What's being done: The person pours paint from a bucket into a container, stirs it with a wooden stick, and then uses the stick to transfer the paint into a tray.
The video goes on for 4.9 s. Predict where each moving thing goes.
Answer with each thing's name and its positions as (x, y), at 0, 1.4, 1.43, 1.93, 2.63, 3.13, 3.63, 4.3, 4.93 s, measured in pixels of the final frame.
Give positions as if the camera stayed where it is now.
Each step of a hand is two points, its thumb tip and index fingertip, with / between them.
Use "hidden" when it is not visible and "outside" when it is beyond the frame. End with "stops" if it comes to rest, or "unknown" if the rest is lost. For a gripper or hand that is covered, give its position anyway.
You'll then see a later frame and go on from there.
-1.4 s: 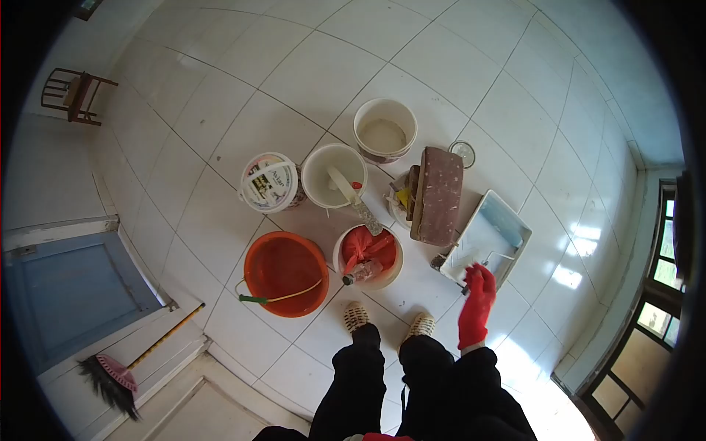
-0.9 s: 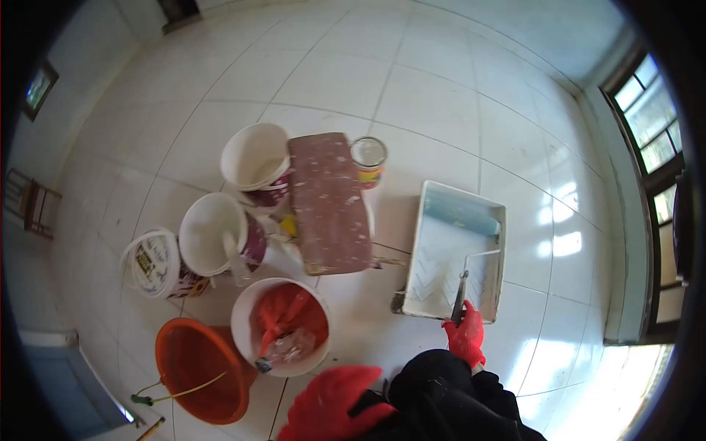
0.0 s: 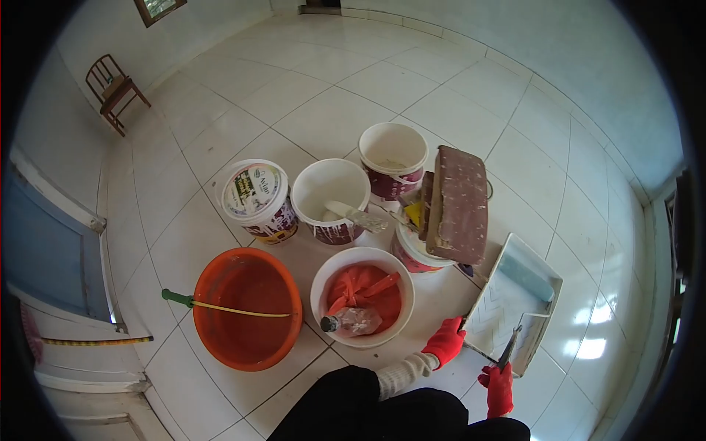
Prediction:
blue paint roller: (524, 293) (514, 323) (515, 323) (517, 316) (520, 308) (515, 306) (513, 315) (510, 327) (519, 317)
left hand: (463, 328)/(458, 314) (455, 350)/(455, 334) (456, 350)/(455, 334) (455, 350)/(455, 333) (457, 440)/outside outside outside unknown
right hand: (498, 364)/(499, 356) (498, 396)/(510, 379) (497, 396)/(509, 379) (497, 384)/(507, 369) (488, 372)/(497, 360) (481, 367)/(491, 352) (472, 341)/(482, 324) (487, 392)/(499, 379) (488, 383)/(494, 371)

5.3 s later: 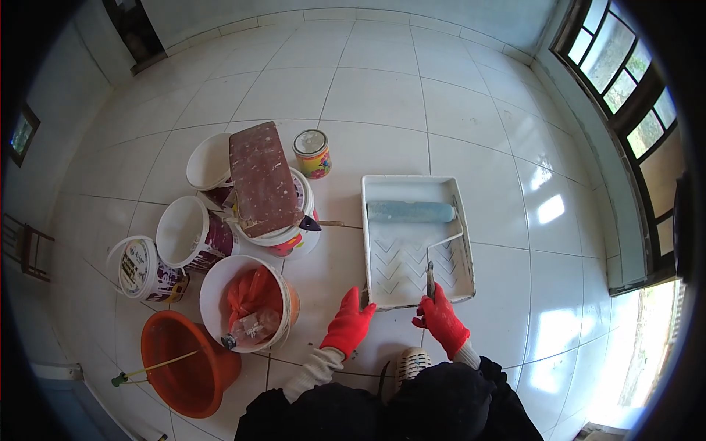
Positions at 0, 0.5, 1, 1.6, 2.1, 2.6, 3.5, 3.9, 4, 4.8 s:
blue paint roller: (417, 223) (414, 210) (413, 205) (417, 224) (420, 242) (421, 261) (417, 226) (418, 223) (417, 223) (377, 219)
left hand: (373, 302)/(355, 287) (372, 298)/(365, 285) (372, 298)/(365, 285) (373, 298)/(366, 283) (373, 299)/(365, 284) (373, 299)/(366, 285) (373, 313)/(364, 301) (169, 271)/(173, 267) (158, 264)/(163, 265) (183, 263)/(171, 251)
right hand: (423, 298)/(425, 285) (421, 279)/(423, 267) (422, 273)/(422, 265) (433, 298)/(432, 290) (440, 321)/(438, 310) (442, 340)/(444, 324) (424, 302)/(425, 287) (421, 300)/(428, 287) (422, 299)/(427, 287) (187, 238)/(176, 222)

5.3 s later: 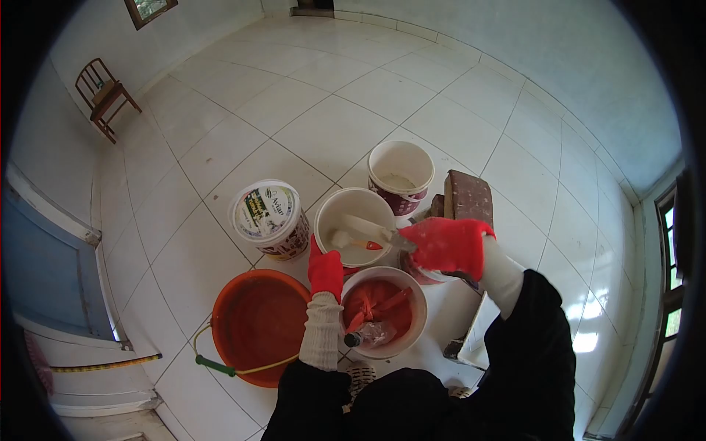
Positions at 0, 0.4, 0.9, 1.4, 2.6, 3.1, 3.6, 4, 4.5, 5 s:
white and purple paint bucket: (354, 229) (347, 226) (339, 226) (350, 228) (350, 228) (353, 229) stops
wooden stirring stick: (388, 236) (397, 226) (421, 195) (394, 224) (413, 250) (402, 262) (391, 248) (391, 246) (387, 232) (393, 255)
paintbrush with red-tipped handle: (356, 243) (356, 243) (356, 243) (356, 243) (343, 239) (340, 246) hidden hidden hidden hidden
right hand: (414, 253)/(403, 239) (455, 227)/(429, 206) (507, 195)/(479, 182) (420, 229)/(413, 215) (365, 245)/(365, 235) (363, 249)/(365, 245) (342, 251)/(345, 243) (342, 250)/(345, 242) stops

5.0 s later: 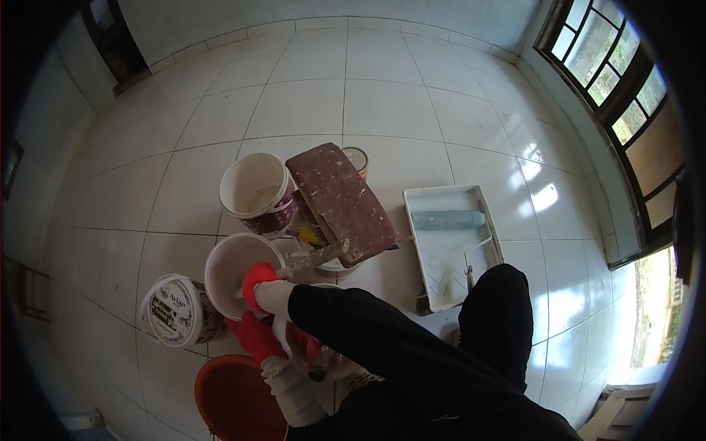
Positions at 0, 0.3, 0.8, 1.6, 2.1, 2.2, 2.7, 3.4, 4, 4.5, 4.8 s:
white and purple paint bucket: (246, 276) (246, 276) (248, 276) (222, 268) (189, 216) (188, 204) (203, 163) (211, 145) (196, 108) (182, 106) (178, 102)
wooden stirring stick: (307, 262) (304, 255) (310, 249) (306, 241) (215, 189) (216, 177) (230, 137) (250, 136) (251, 124) (242, 124) (273, 121)
paintbrush with red-tipped handle: hidden hidden (255, 291) (217, 263) (188, 193) (191, 180) (218, 139) hidden hidden hidden (216, 139)
left hand: (246, 309)/(225, 302) (247, 309)/(226, 300) (245, 310)/(225, 301) (222, 309)/(194, 294) (181, 263)/(148, 239) (177, 247)/(148, 221) (184, 186)/(167, 159) (202, 181)/(191, 149) (192, 161)/(189, 126) (177, 166)/(173, 127) (171, 167)/(160, 127)
right hand: (257, 292)/(256, 282) (258, 292)/(257, 282) (272, 282)/(270, 273) (268, 262)/(255, 251) (229, 203)/(239, 194) (226, 191)/(242, 187) (238, 147)/(252, 152) (256, 145)/(272, 151) (252, 135)/(260, 137) (243, 132)/(252, 130) (253, 156)/(253, 147)

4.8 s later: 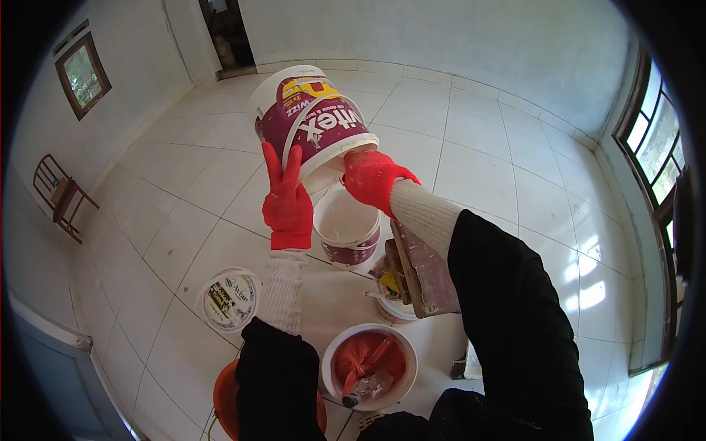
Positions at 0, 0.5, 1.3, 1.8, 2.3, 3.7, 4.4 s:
white and purple paint bucket: (314, 125) (317, 122) (289, 153) (291, 217) (289, 258) (300, 285) (300, 285)
wooden stirring stick: (390, 172) (443, 188) (423, 182) (395, 187) (330, 214) (292, 233) (292, 233)
paintbrush with red-tipped handle: (334, 169) (340, 177) (338, 167) (308, 224) (313, 278) (307, 279) (307, 279)
small brown paint-spattered stool: (424, 268) (424, 268) (424, 268) (424, 268) (424, 268) (443, 256) (445, 240)
left hand: (292, 181)/(296, 143) (293, 173)/(300, 137) (266, 184)/(249, 157) (277, 251)/(249, 227) (280, 289)/(257, 271) (385, 276)/(377, 278) (396, 263)/(390, 258)
right hand: (364, 197)/(364, 187) (398, 203)/(384, 187) (378, 184)/(388, 179) (364, 227)/(349, 210) (329, 255)/(317, 244) (453, 266)/(444, 264) (441, 233)/(434, 230)

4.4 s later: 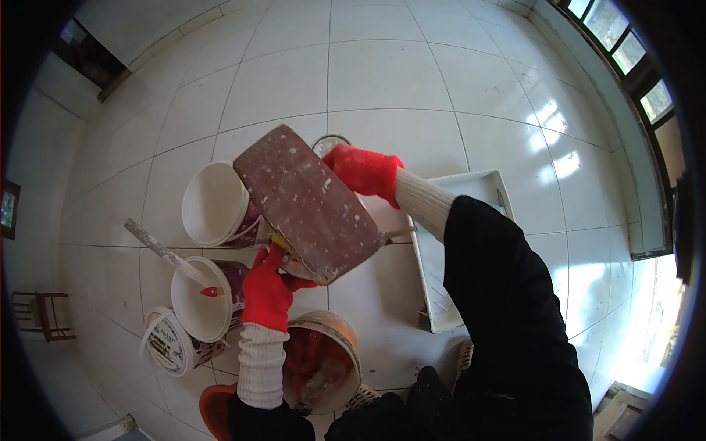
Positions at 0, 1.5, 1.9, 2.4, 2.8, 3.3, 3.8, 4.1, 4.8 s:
blue paint roller: hidden (493, 243) (524, 229) (529, 214) (518, 215) (489, 239) (473, 254) (466, 257) (464, 247)
white paint tray: (455, 251) (455, 251) (455, 251) (455, 251) (455, 251) (483, 263) stops
small brown paint-spattered stool: (309, 204) (308, 179) stops
left hand: (276, 244)/(276, 233) (474, 307)/(468, 296) (523, 287)/(512, 292) (530, 287)/(525, 288) (520, 284)/(516, 285) (478, 301)/(464, 307) (463, 318)/(447, 322) (449, 313)/(436, 318) (443, 305)/(430, 312)
right hand: (321, 179)/(315, 173) (500, 320)/(488, 312) (501, 331)/(498, 316) (505, 337)/(521, 296) (506, 331)/(510, 301) (517, 279)/(520, 268) (517, 267)/(514, 266) (512, 265)/(505, 261) (511, 275)/(503, 268)

